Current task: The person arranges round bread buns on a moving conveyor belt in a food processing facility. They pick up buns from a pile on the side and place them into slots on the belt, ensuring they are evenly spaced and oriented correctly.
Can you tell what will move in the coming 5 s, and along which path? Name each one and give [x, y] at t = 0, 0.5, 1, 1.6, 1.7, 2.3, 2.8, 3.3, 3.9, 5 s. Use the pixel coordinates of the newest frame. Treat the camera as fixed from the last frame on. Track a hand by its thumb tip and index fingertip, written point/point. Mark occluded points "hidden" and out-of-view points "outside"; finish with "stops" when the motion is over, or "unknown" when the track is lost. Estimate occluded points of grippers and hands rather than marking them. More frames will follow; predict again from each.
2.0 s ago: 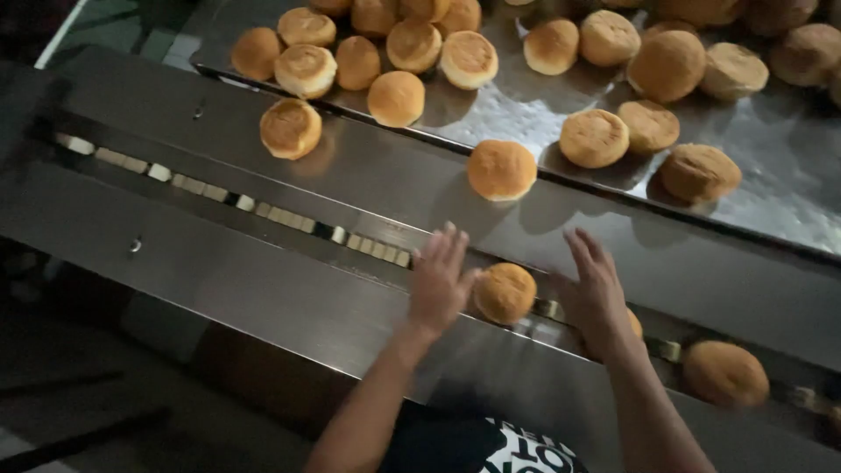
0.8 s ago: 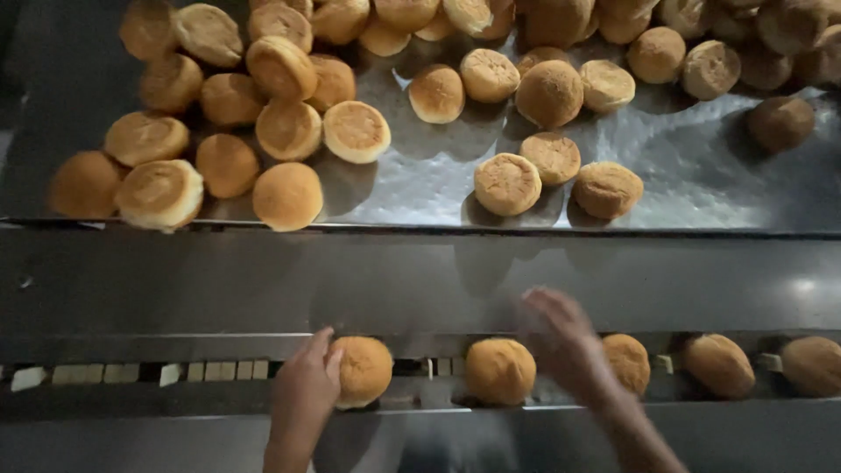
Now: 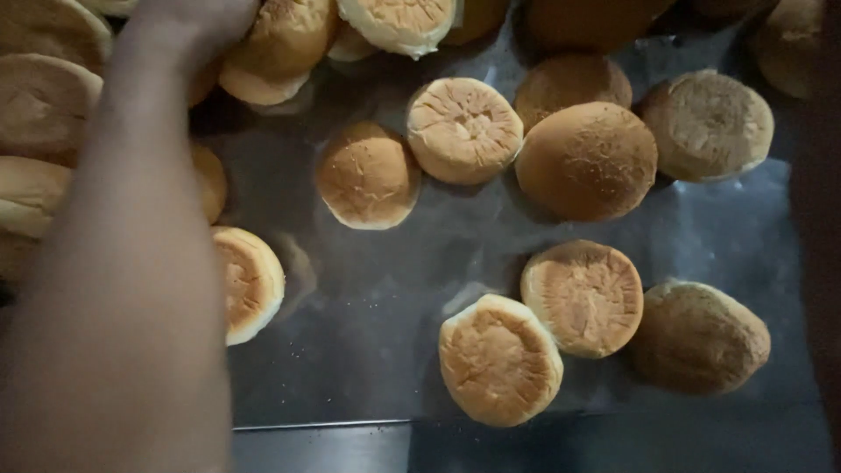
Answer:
round golden bun: hidden hidden [332, 445] [332, 445] [332, 445] [332, 445] [524, 453] outside outside outside
round golden bun: hidden [369, 414] outside outside outside outside outside outside outside outside
left hand: [273, 17]/outside [391, 382]/[367, 292] outside outside outside outside outside outside outside outside

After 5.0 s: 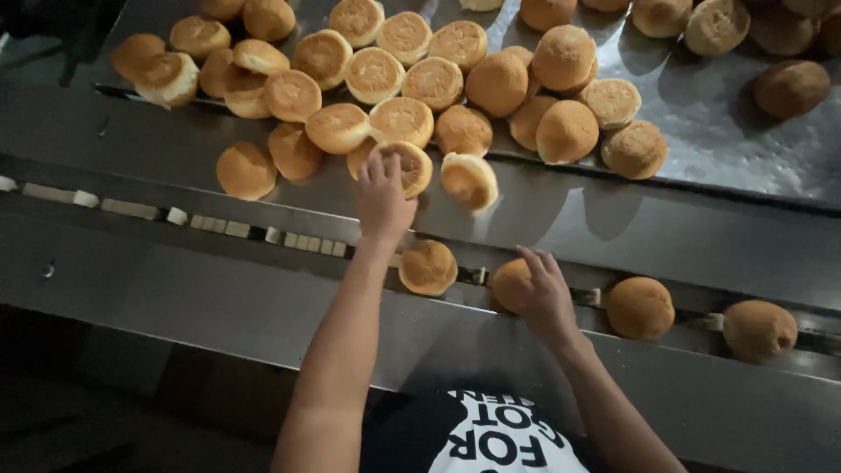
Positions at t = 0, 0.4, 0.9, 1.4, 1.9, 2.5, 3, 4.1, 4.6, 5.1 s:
round golden bun: [515, 285] [703, 308] [703, 308] hidden hidden hidden hidden hidden hidden hidden
round golden bun: [401, 168] [418, 233] [307, 211] [307, 211] [307, 211] [307, 211] [307, 211] hidden hidden hidden
round golden bun: [469, 180] [484, 185] [430, 241] [619, 242] [619, 242] [619, 242] [619, 242] hidden hidden hidden
round golden bun: [338, 127] [338, 127] [338, 127] [353, 131] [395, 138] [261, 230] [303, 239] [396, 247] stops
round golden bun: [464, 131] [464, 131] [464, 131] [464, 131] [515, 131] [455, 277] [478, 282] [266, 237] [380, 247] [439, 248]
round golden bun: hidden [445, 206] [445, 206] [445, 206] [445, 206] [445, 206] [445, 206] [445, 206] [444, 204] [404, 263]
left hand: [419, 197]/[398, 157] [394, 228]/[410, 233] [296, 258]/[284, 236] [353, 171]/[357, 127] [412, 163]/[405, 142] [252, 238]/[252, 236] [304, 251]/[293, 240] [260, 244]/[247, 238] [379, 242]/[376, 230] [392, 185]/[381, 158]
right hand: [514, 286]/[519, 246] [485, 232]/[481, 187] [448, 253]/[449, 243] [463, 239]/[459, 202] [505, 142]/[513, 125] [468, 267]/[467, 258] [501, 276]/[496, 262] [520, 261]/[533, 237] [448, 239]/[453, 194] [423, 286]/[412, 243]

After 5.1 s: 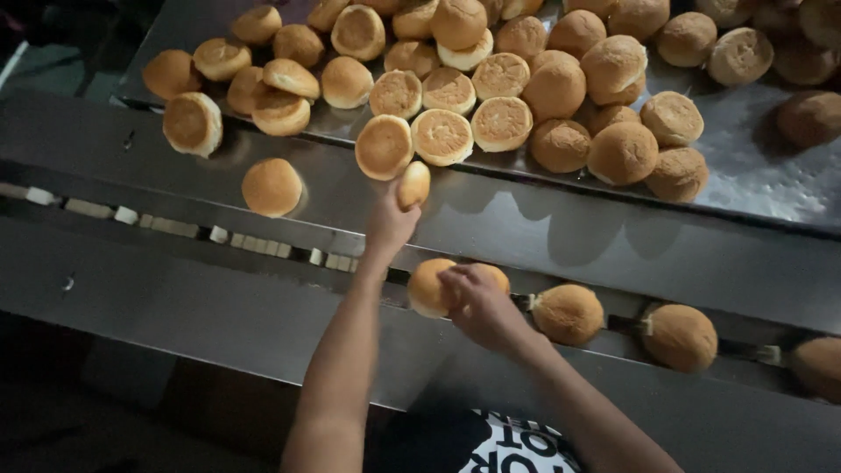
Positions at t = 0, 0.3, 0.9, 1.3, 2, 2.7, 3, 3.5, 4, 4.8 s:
round golden bun: [432, 286] [421, 284] [580, 302] hidden hidden hidden hidden hidden hidden hidden
round golden bun: [413, 185] [345, 248] [464, 253] [464, 253] hidden hidden hidden hidden hidden hidden
round golden bun: [442, 137] [442, 137] [442, 137] [443, 131] [326, 184] [359, 236] [329, 265] [315, 258] [464, 293] hidden
round golden bun: [502, 124] [502, 124] [502, 124] [490, 122] [506, 265] [415, 265] [464, 271] [412, 280] [597, 319] hidden
round golden bun: hidden hidden hidden hidden [322, 182] [322, 182] [322, 182] [322, 182] [322, 182] [337, 253]
left hand: [418, 207]/[407, 179] [348, 249]/[330, 249] [381, 219]/[361, 187] [442, 169]/[438, 120] [314, 190]/[325, 185] [337, 242]/[367, 229] [306, 279]/[326, 259] [312, 271]/[291, 258] [380, 252]/[358, 221] [316, 240]/[324, 243]
right hand: [449, 310]/[439, 266] [437, 311]/[417, 282] [466, 243]/[454, 210] [483, 152]/[485, 108] [523, 253]/[511, 260] [433, 306]/[447, 242] [459, 304]/[476, 243] [430, 318]/[424, 272] [594, 314]/[617, 304] [451, 231]/[448, 183]

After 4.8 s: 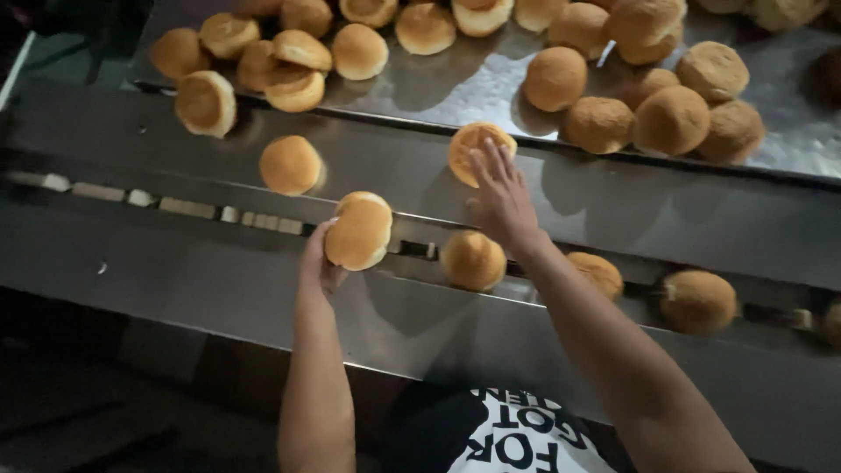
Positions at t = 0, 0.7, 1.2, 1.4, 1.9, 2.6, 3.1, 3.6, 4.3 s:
round golden bun: [359, 231] [348, 235] [395, 246] hidden hidden hidden hidden hidden hidden
round golden bun: [481, 154] [511, 243] [569, 275] [561, 276] [568, 276] [651, 289] hidden hidden hidden
round golden bun: hidden [447, 239] [511, 248] [445, 218] [299, 242] [423, 245] [478, 257] [478, 257] hidden
round golden bun: hidden hidden [395, 42] [395, 42] [395, 42] [478, 147] [418, 218] [424, 253] [504, 266]
round golden bun: [290, 166] [290, 166] [290, 166] [290, 166] [290, 166] [290, 166] [289, 161] [343, 237] [403, 248]
round golden bun: hidden hidden hidden hidden [341, 143] [341, 143] [341, 143] [341, 143] [401, 167]
round golden bun: hidden hidden hidden hidden [341, 95] [341, 95] [341, 95] [341, 95] [399, 113]
left hand: [338, 218]/[346, 221] [332, 220]/[322, 208] [501, 259]/[502, 225] [439, 233]/[431, 205] [305, 257]/[281, 232] [428, 271]/[440, 259] [318, 187]/[274, 152] [344, 264]/[336, 225] [414, 154]/[400, 111]
right hand: [475, 204]/[471, 154] [543, 251]/[541, 236] [594, 293]/[599, 280] [590, 295]/[594, 279] [599, 285]/[605, 279] [486, 193]/[485, 153] [434, 237]/[432, 219] [441, 266]/[456, 261] [504, 309]/[501, 289]

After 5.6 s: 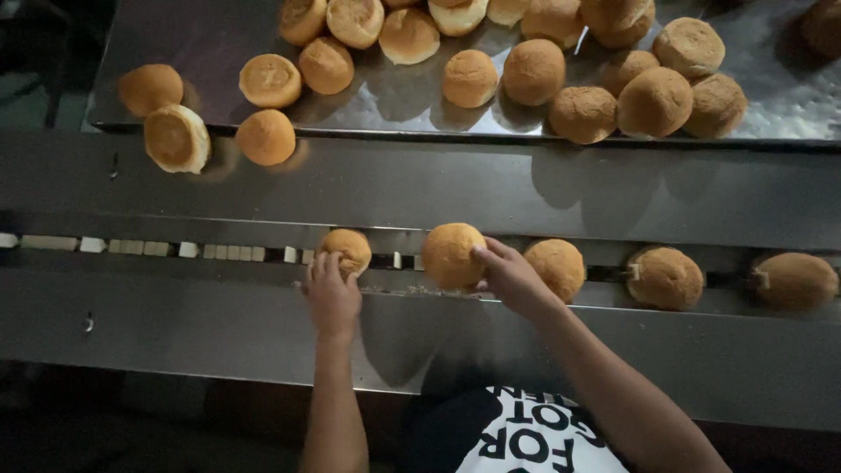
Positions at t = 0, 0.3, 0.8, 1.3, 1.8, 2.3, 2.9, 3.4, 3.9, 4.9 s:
round golden bun: [455, 256] [457, 267] [520, 271] [520, 271] hidden hidden hidden hidden hidden hidden
round golden bun: [344, 252] [377, 257] [442, 259] [442, 259] hidden hidden hidden hidden hidden hidden
round golden bun: [654, 102] [654, 102] [654, 102] [623, 104] [549, 166] [574, 255] [738, 260] [738, 260] [738, 260] hidden
round golden bun: [582, 114] [582, 114] [582, 114] [570, 121] [482, 194] [475, 202] [443, 264] [496, 268] [496, 268] hidden
round golden bun: [534, 72] [534, 72] [534, 72] [517, 85] [413, 178] [413, 177] [413, 177] [422, 172] [400, 217] [482, 244]
round golden bun: [715, 105] [715, 105] [715, 105] [667, 100] [556, 150] [537, 168] [537, 168] [530, 181] [489, 246] [598, 248]
left hand: [351, 277]/[338, 256] [370, 247]/[355, 231] [513, 111]/[495, 62] [562, 118]/[546, 92] [476, 211]/[459, 182] [472, 232]/[456, 199] [435, 292]/[430, 260] [440, 195]/[416, 156] [403, 240]/[387, 202] [424, 152]/[387, 118]
right hand: [472, 248]/[467, 240] [466, 268]/[478, 260] [614, 228]/[638, 203] [634, 111]/[651, 93] [549, 169]/[547, 165] [554, 245]/[559, 239] [550, 242]/[560, 223] [524, 212]/[523, 188] [495, 282]/[485, 250] [571, 330]/[570, 299]

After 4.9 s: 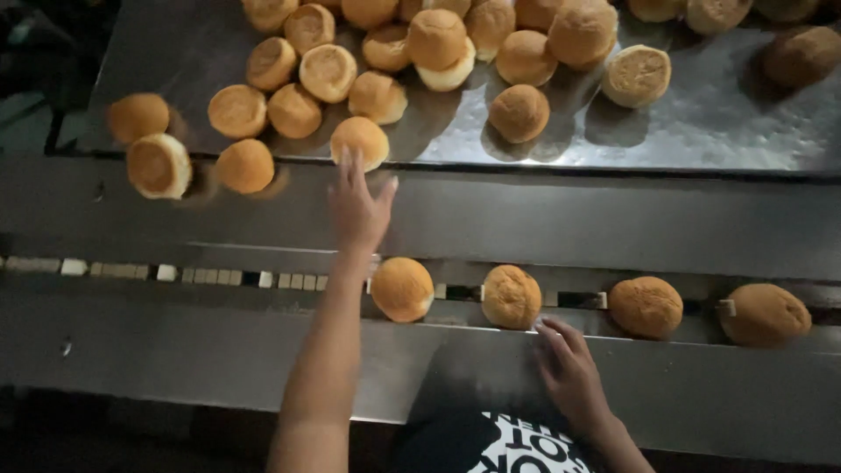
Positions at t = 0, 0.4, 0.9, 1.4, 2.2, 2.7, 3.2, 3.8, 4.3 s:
round golden bun: [359, 143] [344, 150] [388, 231] [357, 271] [466, 279] [466, 279] hidden hidden hidden
round golden bun: [377, 97] [382, 99] [469, 225] [448, 286] [534, 302] [597, 288] hidden hidden hidden
round golden bun: hidden hidden hidden hidden hidden [319, 21] [316, 16] [527, 159] [468, 290]
round golden bun: hidden hidden hidden hidden hidden hidden hidden [556, 221] [654, 297]
left hand: [394, 181]/[357, 148] [397, 119]/[368, 90] [444, 254]/[451, 209] [374, 283]/[361, 251] [433, 234]/[412, 204] [325, 6]/outside [337, 26]/[321, 15] [535, 172]/[529, 141] [494, 325]/[477, 280]
right hand: [538, 357]/[537, 326] [587, 363]/[592, 337] [487, 270]/[492, 225] [445, 313]/[428, 278] [532, 337]/[546, 294] [590, 305]/[601, 277] unknown

